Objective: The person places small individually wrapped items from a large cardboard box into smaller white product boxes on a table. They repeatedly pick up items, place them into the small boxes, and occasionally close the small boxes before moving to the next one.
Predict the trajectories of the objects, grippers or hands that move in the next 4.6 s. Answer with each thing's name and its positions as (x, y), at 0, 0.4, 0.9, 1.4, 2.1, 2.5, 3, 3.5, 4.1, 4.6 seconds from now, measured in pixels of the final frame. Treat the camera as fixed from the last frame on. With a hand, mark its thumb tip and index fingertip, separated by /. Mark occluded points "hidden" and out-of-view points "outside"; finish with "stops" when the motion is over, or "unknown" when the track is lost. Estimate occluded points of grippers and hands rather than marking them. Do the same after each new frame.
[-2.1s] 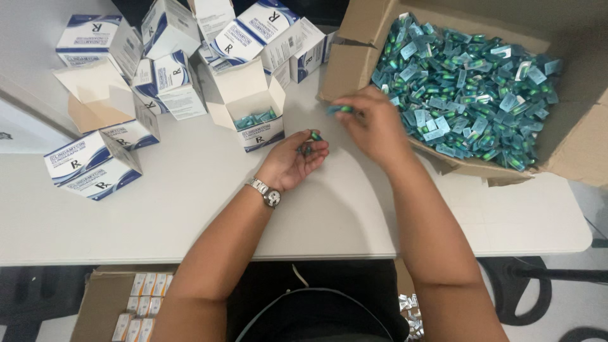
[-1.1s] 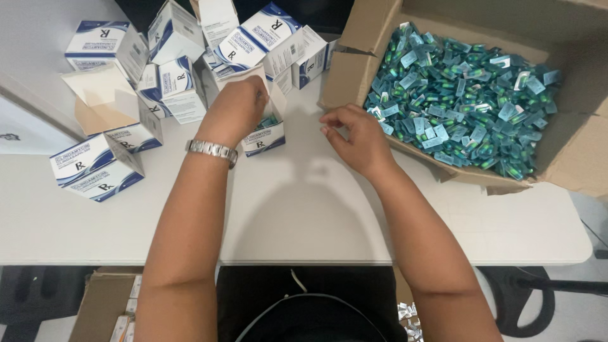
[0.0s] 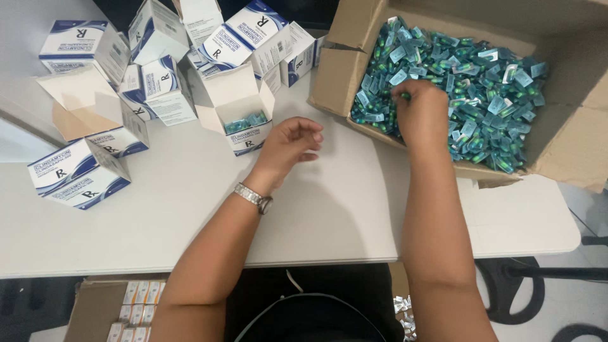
bunch of teal wrapped capsules: (404, 96) (315, 142) (315, 153) (312, 151) (317, 156) (293, 138) hidden hidden hidden hidden
bunch of teal wrapped capsules: hidden hidden hidden hidden hidden hidden hidden hidden (408, 96) (315, 154)
left hand: (318, 136)/(320, 128) (302, 128)/(333, 137) (299, 133)/(326, 137) (299, 134)/(326, 134) (314, 145)/(331, 138) (290, 129)/(303, 120) (243, 109)/(256, 87) (257, 106)/(262, 90) (338, 146)/(347, 143) (308, 135)/(330, 138)
right hand: (396, 96)/(395, 88) (315, 149)/(310, 144) (328, 135)/(323, 129) (331, 128)/(329, 122) (328, 128)/(329, 120) (329, 127)/(330, 119) (317, 136)/(319, 129) (365, 111)/(361, 95) (400, 99)/(402, 89) (320, 154)/(317, 145)

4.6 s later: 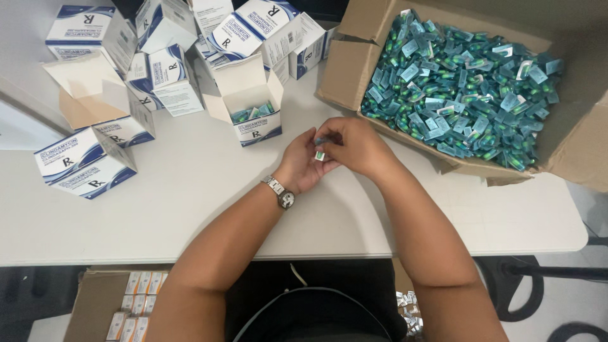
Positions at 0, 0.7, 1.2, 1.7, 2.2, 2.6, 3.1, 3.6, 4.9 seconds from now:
bunch of teal wrapped capsules: (321, 148) (320, 145) (316, 134) (320, 136) (319, 140) (315, 137) (317, 136) (256, 92) hidden
small pinch of teal wrapped capsules: hidden hidden hidden hidden hidden (347, 121) (345, 122) (333, 126) (381, 97)
left hand: (314, 128)/(336, 132) (301, 119)/(331, 124) (304, 131)/(323, 113) (306, 144)/(325, 115) (313, 141)/(329, 118) (301, 128)/(327, 112) (313, 140)/(329, 112) (256, 101)/(261, 74) (328, 128)/(335, 121)
right hand: (325, 148)/(323, 139) (347, 122)/(347, 107) (324, 152)/(327, 124) (327, 150)/(332, 128) (331, 147)/(339, 132) (343, 132)/(346, 117) (338, 134)/(344, 121) (331, 116)/(332, 115) (394, 85)/(383, 85)

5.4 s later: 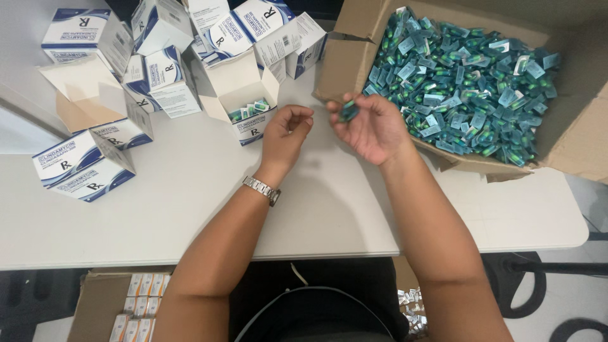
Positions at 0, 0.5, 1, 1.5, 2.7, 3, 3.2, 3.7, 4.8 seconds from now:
open white and blue medicine box: (245, 106) (245, 106) (245, 106) (245, 106) (258, 93) (277, 101) stops
bunch of teal wrapped capsules: hidden (413, 93) (396, 97) (312, 150) hidden hidden hidden hidden hidden
bunch of teal wrapped capsules: hidden hidden hidden hidden hidden (412, 98) (425, 90) (317, 152) hidden
left hand: (310, 122)/(310, 114) (313, 125)/(314, 120) (304, 116)/(319, 118) (303, 125)/(321, 127) (268, 98)/(267, 80) (312, 123)/(310, 109) (332, 138)/(331, 134) (307, 122)/(335, 130) (293, 59)/(279, 70)
right hand: (359, 97)/(348, 99) (397, 96)/(401, 90) (382, 99)/(385, 96) (318, 134)/(305, 117) (388, 113)/(395, 89) (407, 103)/(405, 94) (413, 90)/(413, 84) (324, 148)/(320, 144) (358, 115)/(358, 106)

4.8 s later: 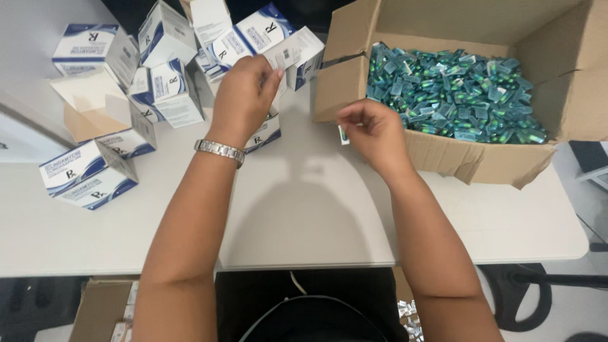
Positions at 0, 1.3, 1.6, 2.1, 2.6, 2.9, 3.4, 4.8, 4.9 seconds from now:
open white and blue medicine box: (262, 125) (262, 125) (262, 125) (262, 125) (250, 95) (238, 104) (194, 120) (176, 146) (176, 146)
large cardboard box of capsules: (450, 87) (462, 73) (466, 77) (462, 71) (464, 71) (448, 77) stops
left hand: (279, 74)/(267, 84) (378, 137)/(392, 129) (372, 133)/(385, 129) (370, 131)/(402, 121) (296, 117)/(298, 109) (259, 126)/(251, 111) (217, 121)/(212, 108) (340, 164)/(342, 157) (334, 152)/(341, 150)
right hand: (342, 124)/(341, 115) (435, 156)/(451, 122) (429, 157)/(440, 125) (423, 149)/(448, 118) (419, 113)/(428, 88) (354, 100)/(358, 75) (395, 98)/(398, 80) (413, 97)/(413, 84) (411, 94)/(413, 81)

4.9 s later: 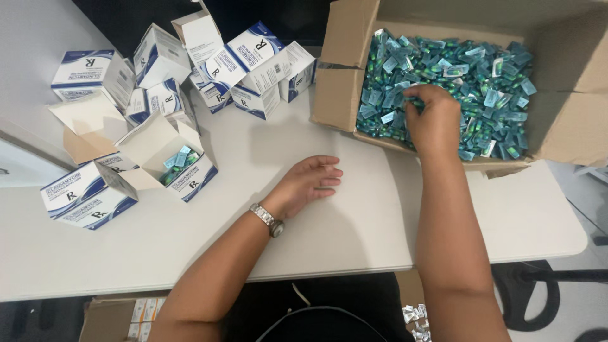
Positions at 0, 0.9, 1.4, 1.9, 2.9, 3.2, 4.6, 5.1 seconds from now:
bunch of teal wrapped capsules: (414, 103) (296, 172) (286, 161) (276, 159) (292, 180) (296, 179) (305, 178) (316, 155)
few teal wrapped capsules: hidden hidden hidden hidden (276, 161) (278, 161) (276, 180) (277, 180)
left hand: (330, 166)/(337, 162) (293, 150)/(308, 153) (277, 144)/(290, 149) (268, 139)/(287, 141) (275, 147)/(285, 144) (278, 157)/(286, 144) (276, 186)/(275, 177) (278, 182)/(277, 176)
right hand: (406, 104)/(408, 92) (302, 164)/(294, 157) (298, 172)/(292, 140) (310, 164)/(307, 158) (315, 186)/(297, 168) (317, 183)/(304, 166) (300, 191)/(299, 177) (324, 136)/(309, 144)

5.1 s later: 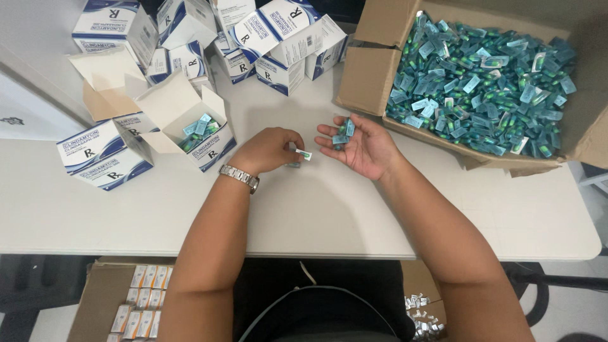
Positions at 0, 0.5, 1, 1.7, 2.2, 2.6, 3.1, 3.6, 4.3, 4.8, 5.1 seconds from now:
bunch of teal wrapped capsules: (343, 134) (332, 134) (245, 113) (187, 125) hidden hidden hidden hidden hidden hidden hidden
few teal wrapped capsules: (299, 156) (298, 156) (302, 154) (307, 151) (287, 137) (279, 128) (283, 124) (288, 128) (289, 130) (295, 135) (294, 133)
teal foil-backed capsule packet: hidden hidden hidden hidden (297, 161) (297, 157) (306, 151) (316, 146) (320, 141) (323, 135) (325, 129)
left hand: (301, 158)/(299, 153) (301, 158)/(298, 152) (309, 144)/(307, 131) (311, 163)/(312, 143) (304, 146)/(297, 142) (295, 133)/(292, 134) (276, 114)/(293, 107) (276, 120)/(298, 106) (282, 110)/(297, 112) (288, 111)/(303, 117) (287, 107)/(302, 116)
right hand: (353, 115)/(336, 121) (352, 112)/(323, 118) (249, 94)/(233, 94) (240, 74)/(217, 66) (316, 147)/(308, 128) (307, 157)/(306, 149) (310, 159)/(302, 144) (318, 143)/(314, 129) (325, 147)/(323, 141) (326, 137)/(323, 130) (326, 135)/(325, 124)

